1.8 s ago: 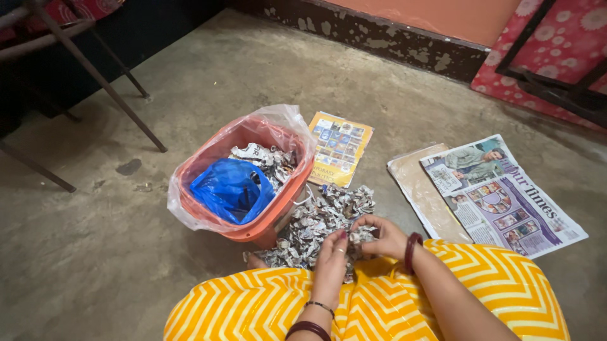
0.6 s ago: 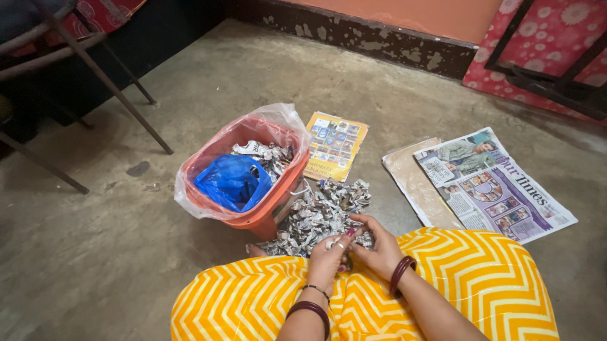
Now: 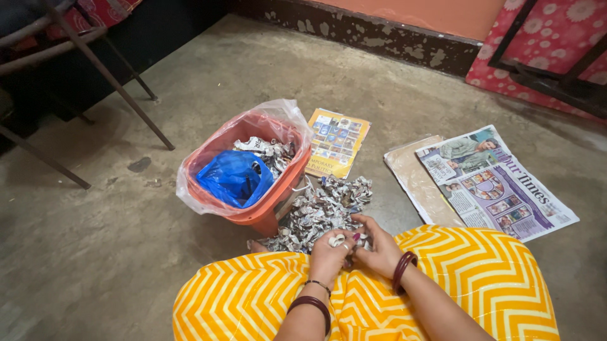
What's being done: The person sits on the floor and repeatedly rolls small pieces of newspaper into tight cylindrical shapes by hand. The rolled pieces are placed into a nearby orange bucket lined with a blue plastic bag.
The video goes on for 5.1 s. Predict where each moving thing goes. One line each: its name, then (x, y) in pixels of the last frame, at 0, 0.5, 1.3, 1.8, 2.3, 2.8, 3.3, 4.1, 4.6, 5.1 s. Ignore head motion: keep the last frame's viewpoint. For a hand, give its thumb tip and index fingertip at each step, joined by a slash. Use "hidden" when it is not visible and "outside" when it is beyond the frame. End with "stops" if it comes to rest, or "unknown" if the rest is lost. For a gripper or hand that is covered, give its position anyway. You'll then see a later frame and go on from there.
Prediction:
left hand: (354, 239)/(353, 236) (347, 234)/(350, 235) (328, 226)/(340, 227) (331, 228)/(338, 225) (326, 224)/(334, 223) (348, 233)/(349, 226) (346, 234)/(350, 230) (337, 227)/(345, 227) (323, 221)/(338, 214) (342, 228)/(344, 219)
right hand: (352, 249)/(351, 218) (362, 228)/(357, 222) (360, 226)/(358, 222) (348, 242)/(349, 237) (347, 244)/(349, 240) (357, 231)/(357, 226) (360, 226)/(362, 214) (363, 225)/(356, 220) (341, 245)/(343, 234) (357, 229)/(356, 227)

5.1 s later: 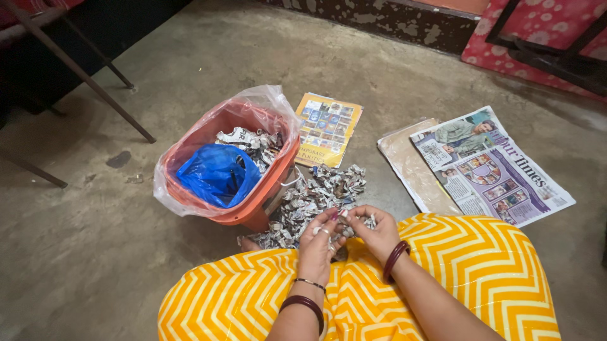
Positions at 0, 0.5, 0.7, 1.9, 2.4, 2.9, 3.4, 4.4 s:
handful of rolled newspaper scraps: (345, 225) (345, 229) (349, 228) (352, 223) (357, 219) (355, 225) (345, 236) (263, 126)
left hand: (334, 220)/(336, 210) (333, 224)/(338, 223) (331, 224)/(334, 223) (341, 226)/(344, 224) (341, 222)/(343, 223) (348, 228)/(344, 228) (299, 221)/(322, 216) (191, 204)/(195, 170)
right hand: (350, 220)/(348, 218) (349, 221)/(350, 220) (343, 229)/(348, 219) (360, 207)/(355, 211) (384, 192)/(356, 203) (353, 213)/(350, 210) (362, 214)/(350, 209) (269, 94)/(258, 99)

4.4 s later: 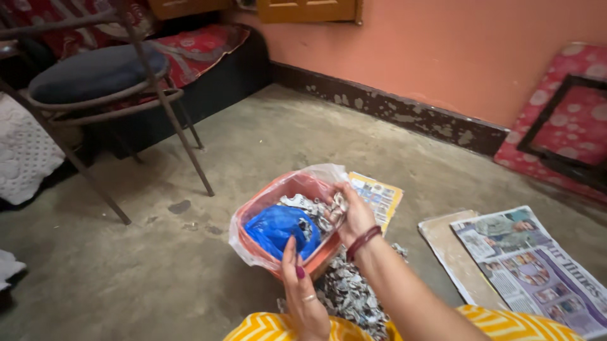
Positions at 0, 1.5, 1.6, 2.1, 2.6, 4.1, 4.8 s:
left hand: (294, 269)/(290, 240) (381, 302)/(376, 294) (383, 309)/(383, 299) (370, 309)/(377, 302) (382, 318)/(383, 313) (380, 316)/(386, 309) (380, 305)/(389, 294)
right hand: (345, 184)/(335, 186) (395, 317)/(388, 307) (393, 328)/(391, 313) (408, 317)/(405, 305) (403, 316)/(400, 313) (397, 322)/(394, 320) (390, 314)/(386, 307)

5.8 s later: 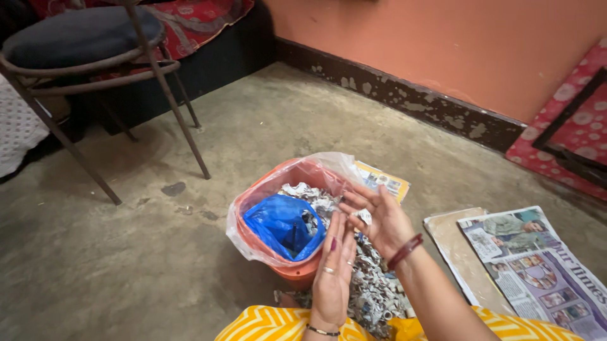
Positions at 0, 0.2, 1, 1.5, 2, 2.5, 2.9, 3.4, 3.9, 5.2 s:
small brownish newspaper scrap: hidden hidden (404, 297) (404, 305) (395, 297) (345, 191) hidden hidden hidden hidden
left hand: (335, 244)/(338, 214) (369, 257)/(361, 230) (393, 302)/(399, 292) (400, 310)/(398, 277) (372, 291)/(372, 263) (348, 267)/(350, 250) (340, 265)/(345, 250) (360, 273)/(364, 262) (386, 306)/(389, 293) (393, 309)/(392, 293)
right hand: (383, 185)/(353, 187) (422, 205)/(372, 204) (422, 303)/(421, 287) (415, 309)/(409, 297) (417, 303)/(409, 289) (367, 221)/(357, 203) (322, 225)/(325, 223) (381, 220)/(385, 213) (399, 339)/(400, 291) (427, 298)/(408, 289)

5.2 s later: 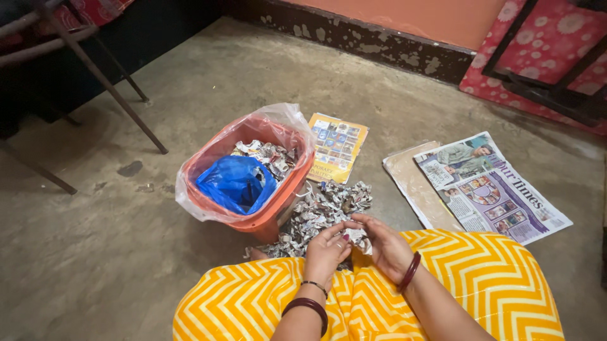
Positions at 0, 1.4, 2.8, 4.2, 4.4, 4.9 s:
small torn newspaper strip: hidden hidden hidden (343, 224) (351, 219) (322, 148)
left hand: (344, 238)/(345, 225) (319, 209)/(323, 207) (345, 227)/(346, 216) (343, 231)/(342, 230) (340, 232)/(339, 228) (306, 210)/(315, 208)
right hand: (370, 222)/(354, 217) (357, 206)/(356, 199) (353, 215)/(353, 201) (356, 227)/(352, 223) (364, 217)/(357, 216) (334, 152)/(333, 144)

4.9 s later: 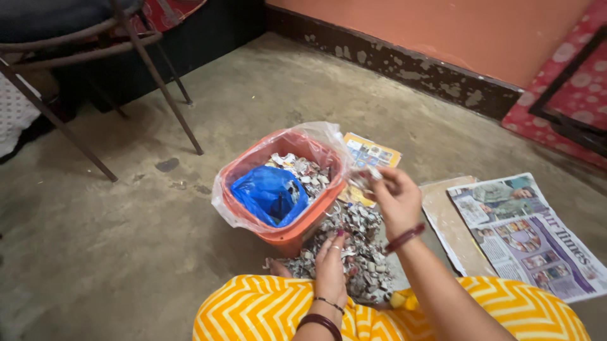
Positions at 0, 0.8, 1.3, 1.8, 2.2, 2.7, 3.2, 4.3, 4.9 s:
white newspaper scrap with red print: hidden (355, 237) (400, 259) (377, 249) (320, 165) hidden hidden hidden hidden
newspaper scrap with blue patch: hidden hidden (370, 267) (364, 258) (358, 250) (352, 239) (383, 242) (360, 241) (298, 151)
left hand: (340, 236)/(348, 234) (341, 227)/(353, 219) (393, 271)/(392, 252) (361, 247)/(366, 253) (326, 227)/(350, 226) (326, 223)/(359, 222) (374, 244)/(372, 234) (343, 233)/(348, 228) (320, 225)/(337, 216)
right hand: (377, 181)/(377, 173) (364, 236)/(363, 221) (404, 267)/(402, 257) (394, 256)/(391, 254) (334, 170)/(336, 163) (351, 242)/(353, 227) (392, 240)/(394, 236) (379, 250)/(378, 239) (317, 163)/(313, 149)

